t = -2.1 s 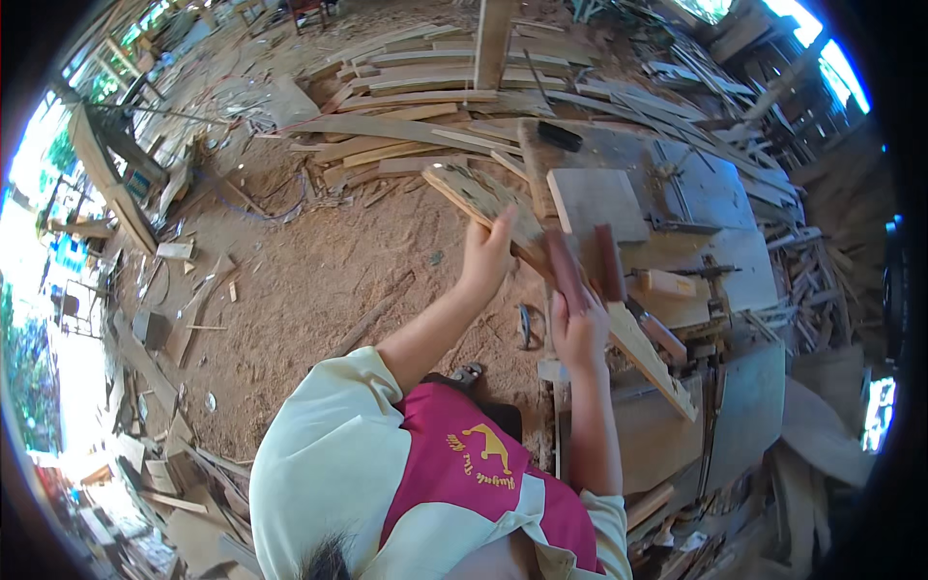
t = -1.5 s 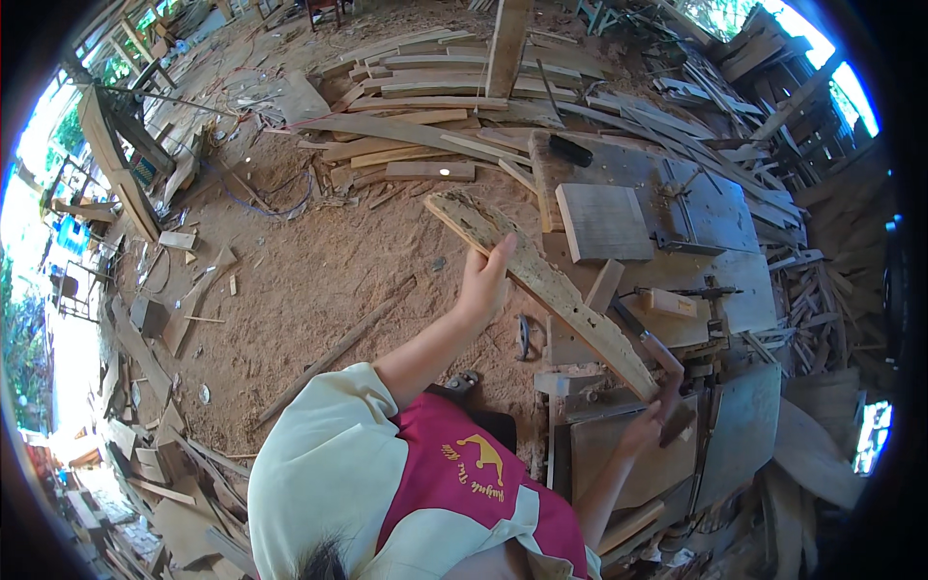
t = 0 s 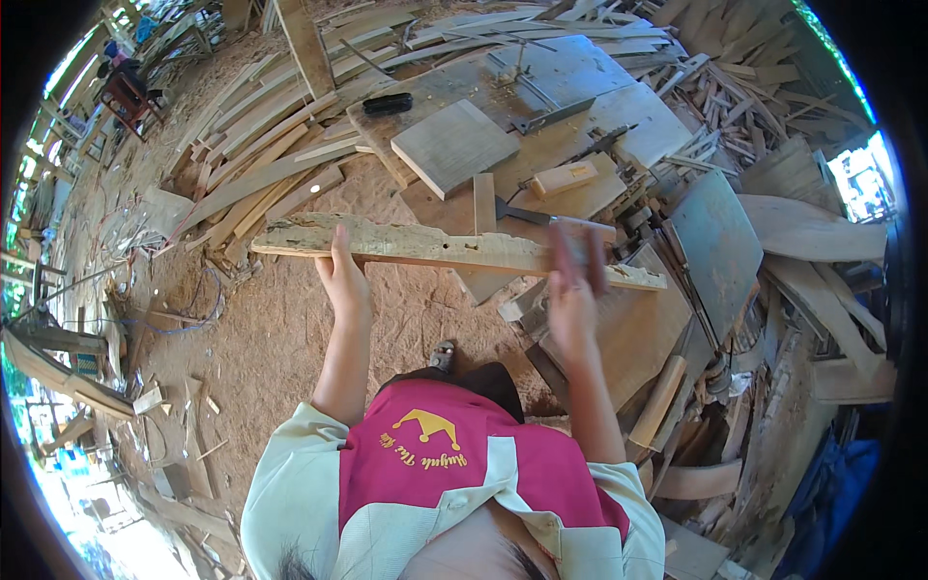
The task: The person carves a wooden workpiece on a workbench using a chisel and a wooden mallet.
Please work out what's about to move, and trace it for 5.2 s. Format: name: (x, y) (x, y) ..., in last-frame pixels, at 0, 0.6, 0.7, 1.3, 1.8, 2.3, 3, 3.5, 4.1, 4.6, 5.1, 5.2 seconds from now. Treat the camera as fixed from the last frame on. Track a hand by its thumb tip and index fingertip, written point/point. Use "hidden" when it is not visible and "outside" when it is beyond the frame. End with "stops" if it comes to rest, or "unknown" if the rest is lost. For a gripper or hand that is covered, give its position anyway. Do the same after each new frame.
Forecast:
long rough-edged wooden plank: (457, 251) (455, 248) (457, 248) (459, 248) (460, 245) (461, 244) (444, 246) (452, 250) (456, 252) (461, 247) (481, 240) (480, 241)
curled reddish-brown sandpaper: (577, 257) (482, 246) (519, 243) (627, 271) (627, 270) (628, 273) (469, 236) (616, 259) (522, 234) (549, 241) (675, 298) (673, 314)
left hand: (335, 229)/(334, 224) (347, 227)/(336, 219) (341, 228)/(326, 219) (351, 230)/(341, 221) (351, 223)/(341, 214) (350, 224)/(338, 217) (356, 228)/(345, 220) (366, 236)/(358, 230) (362, 239)/(344, 224) (362, 229)/(344, 213) (350, 213)/(342, 209) (336, 213)/(342, 205)
right hand: (557, 272)/(561, 235) (464, 284)/(463, 248) (500, 272)/(502, 252) (614, 272)/(618, 251) (614, 273)/(619, 249) (614, 273)/(622, 246) (459, 277)/(454, 239) (604, 270)/(606, 265) (508, 276)/(507, 248) (535, 279)/(537, 259) (674, 299)/(670, 300) (670, 315)/(663, 325)

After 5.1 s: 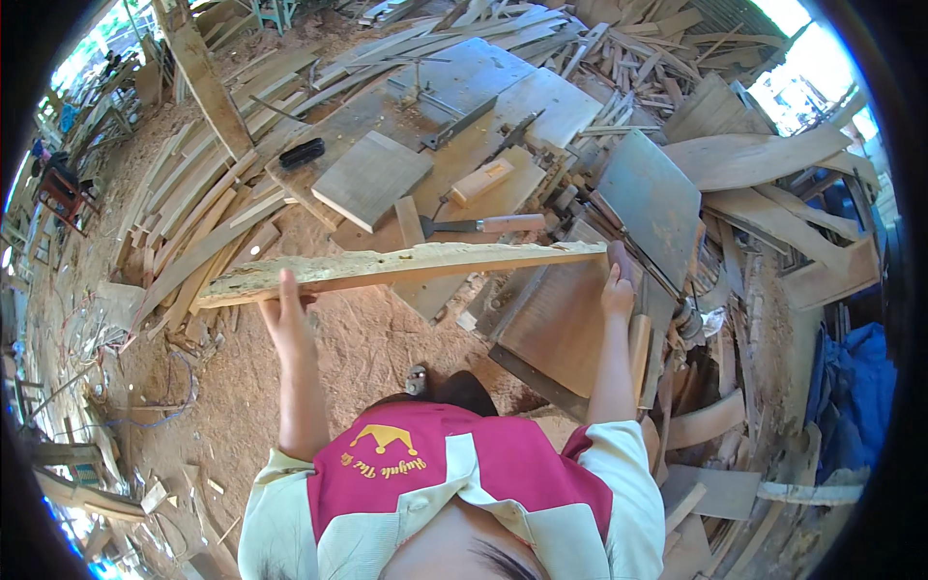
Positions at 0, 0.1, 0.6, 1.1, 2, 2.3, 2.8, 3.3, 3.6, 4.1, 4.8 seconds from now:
long rough-edged wooden plank: (410, 264) (410, 264) (403, 263) (403, 258) (407, 280) (406, 284) (410, 293) (399, 276) stops
curled reddish-brown sandpaper: (619, 261) (621, 276) (590, 300) (594, 249) (552, 246) (573, 247) (578, 249) (564, 235) (508, 243) (511, 228) (551, 232)
left hand: (283, 271)/(277, 269) (272, 275)/(276, 265) (256, 288)/(271, 260) (256, 304)/(263, 248) (273, 339)/(287, 277) (282, 353)/(296, 293) (294, 368)/(309, 306) (286, 326)/(294, 276) (281, 332)/(289, 280) (279, 319)/(280, 280) (278, 311)/(283, 272)
right hand: (618, 262)/(615, 264) (618, 278)/(616, 289) (577, 302)/(583, 306) (585, 252)/(584, 239) (541, 250)/(534, 242) (560, 247)/(553, 240) (567, 254)/(562, 239) (549, 241)/(540, 222) (500, 272)/(493, 259) (493, 242)/(484, 215) (533, 240)/(527, 212)

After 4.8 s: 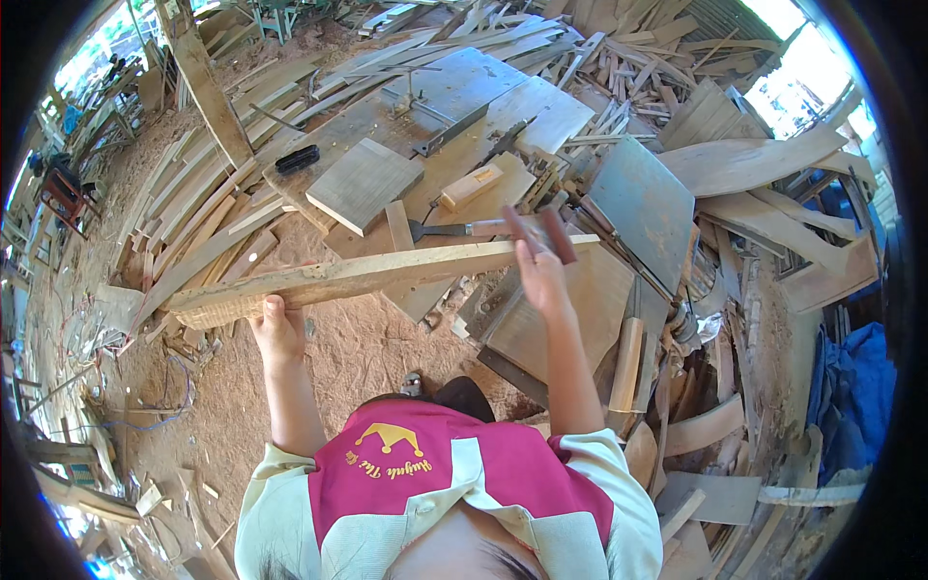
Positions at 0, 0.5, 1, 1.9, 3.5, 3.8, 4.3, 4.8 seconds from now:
long rough-edged wooden plank: (384, 271) (390, 275) (412, 254) (395, 147) stops
curled reddish-brown sandpaper: (538, 233) (587, 258) (580, 304) (577, 306) (576, 307) (573, 306) (634, 326) (652, 311)
small plain wooden block: (399, 226) (399, 226) (399, 226) (399, 226) (396, 236) (393, 237) (393, 226) (423, 200)
left hand: (268, 302)/(275, 267) (268, 315)/(271, 279) (262, 275)/(280, 272) (300, 211)/(312, 203) (396, 249)/(380, 240) (394, 261)/(371, 244) (406, 247)/(389, 222) (446, 211)/(433, 187)
right hand: (519, 242)/(514, 214) (572, 256)/(571, 240) (560, 310)/(572, 294) (556, 313)/(567, 297) (559, 314)/(567, 296) (551, 312)/(562, 304) (647, 330)/(642, 326) (630, 328)/(633, 330)

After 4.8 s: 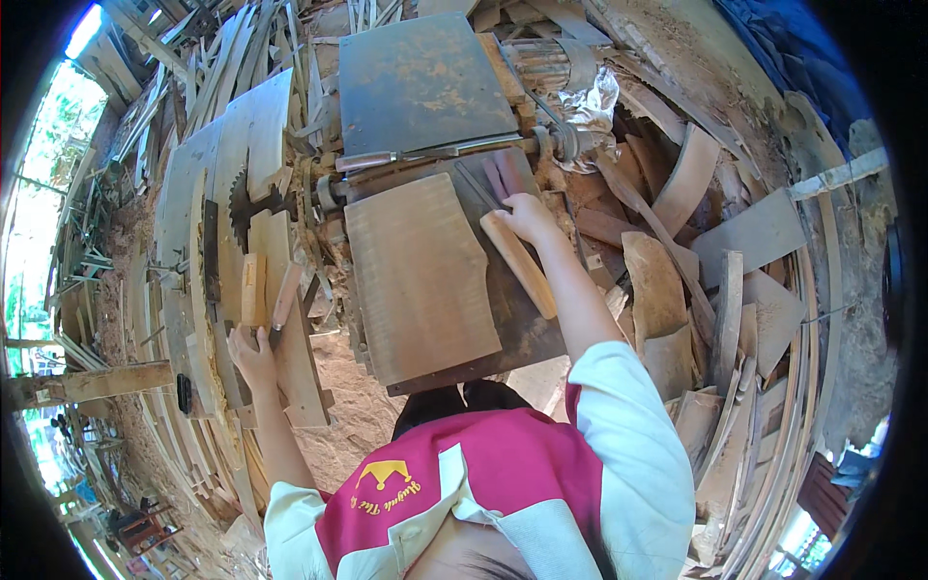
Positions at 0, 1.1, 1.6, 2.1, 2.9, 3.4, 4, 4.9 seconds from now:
small plain wooden block: (246, 339) (264, 386) stops
light wooden workpiece with carved slot: (254, 289) (295, 264) (432, 241) (431, 237) (430, 238) (426, 248) stops
chisel with dark brown handle: (394, 157) (383, 145) (476, 141) (468, 173) (438, 184) (436, 183) (439, 168) (436, 161)
wooden bar mallet: (518, 264) (518, 264) (518, 264) (518, 264) (518, 264) (518, 264) (518, 264) (561, 135)
left hand: (262, 330)/(240, 325) (297, 296)/(277, 275) (422, 266)/(413, 236) (421, 263)/(411, 231) (424, 262)/(413, 230) (418, 236)/(397, 180) (470, 163)/(447, 164) (471, 158)/(450, 155)
right hand: (500, 213)/(508, 208) (393, 154)/(392, 137) (469, 153)/(478, 132) (458, 182)/(470, 162) (423, 210)/(445, 176) (421, 208)/(445, 175) (536, 236)/(548, 229) (573, 186)/(584, 164)

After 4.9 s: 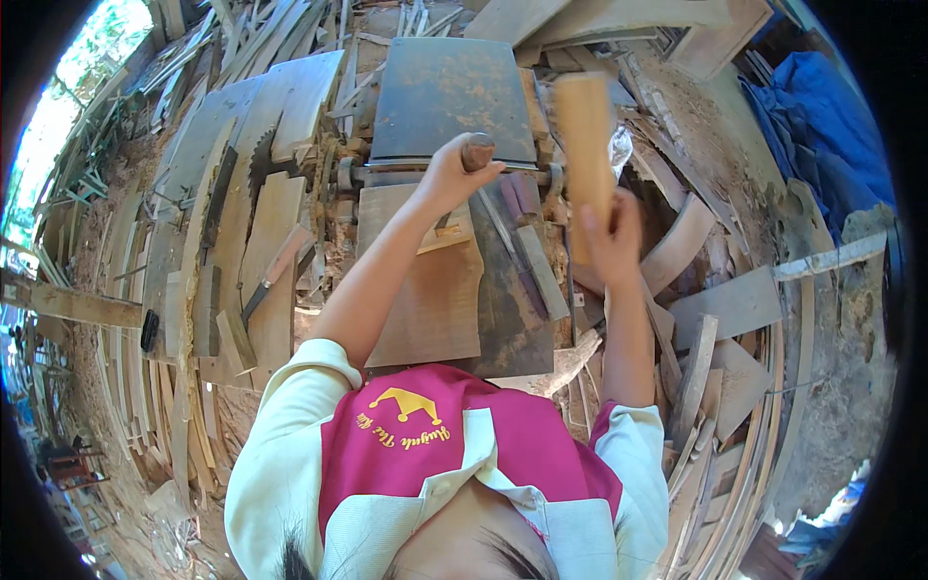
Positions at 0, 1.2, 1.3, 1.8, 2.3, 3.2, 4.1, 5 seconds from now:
chisel with dark brown handle: (470, 162) (483, 162) (475, 162) (451, 156) (476, 159) (481, 165) (465, 170) (468, 170)
wooden bar mallet: (587, 162) (523, 162) (584, 121) (719, 93) (732, 116) (562, 133) (528, 165) (503, 271)
left hand: (500, 168)/(482, 161) (510, 175)/(498, 163) (501, 171)/(488, 160) (482, 152)/(468, 149) (498, 167)/(485, 156) (506, 176)/(493, 163) (497, 177)/(482, 166) (498, 189)/(488, 169)
right hand: (585, 211)/(597, 197) (548, 199)/(575, 181) (586, 169)/(602, 161) (650, 116)/(639, 112) (671, 121)/(646, 109) (600, 169)/(596, 153) (541, 195)/(560, 185) (497, 198)/(508, 154)

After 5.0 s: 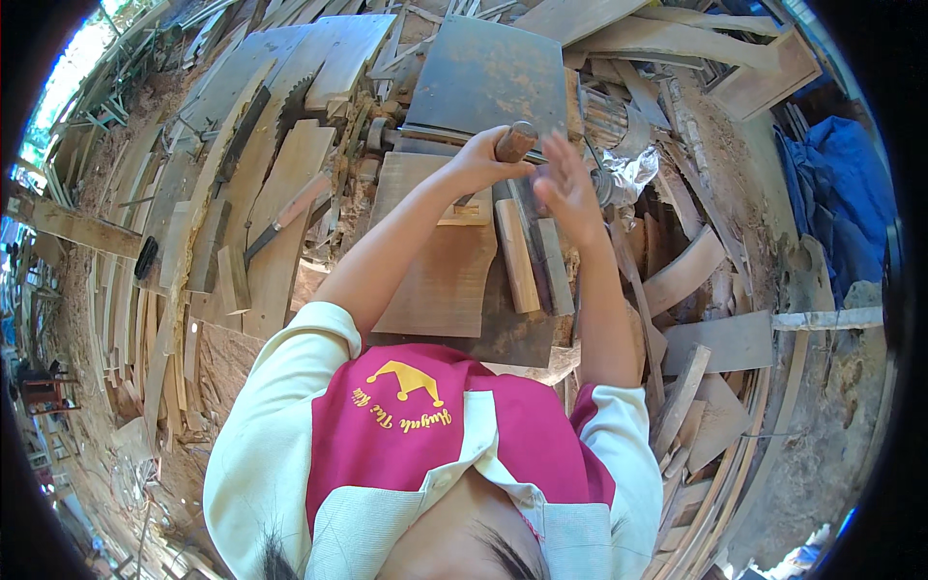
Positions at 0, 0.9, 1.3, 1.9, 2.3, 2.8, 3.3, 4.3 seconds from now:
chisel with dark brown handle: (508, 148) (496, 141) (498, 139) (520, 155) (533, 175) (544, 190) (510, 159) (509, 173)
left hand: (533, 172)/(527, 152) (464, 235)/(447, 203) stops
right hand: (533, 179)/(549, 141) (510, 87)/(505, 110) (521, 77)/(513, 96) (562, 100)/(551, 115) (575, 133)/(577, 146) (597, 155)/(594, 168) (521, 135)/(516, 141) (501, 154)/(504, 156)

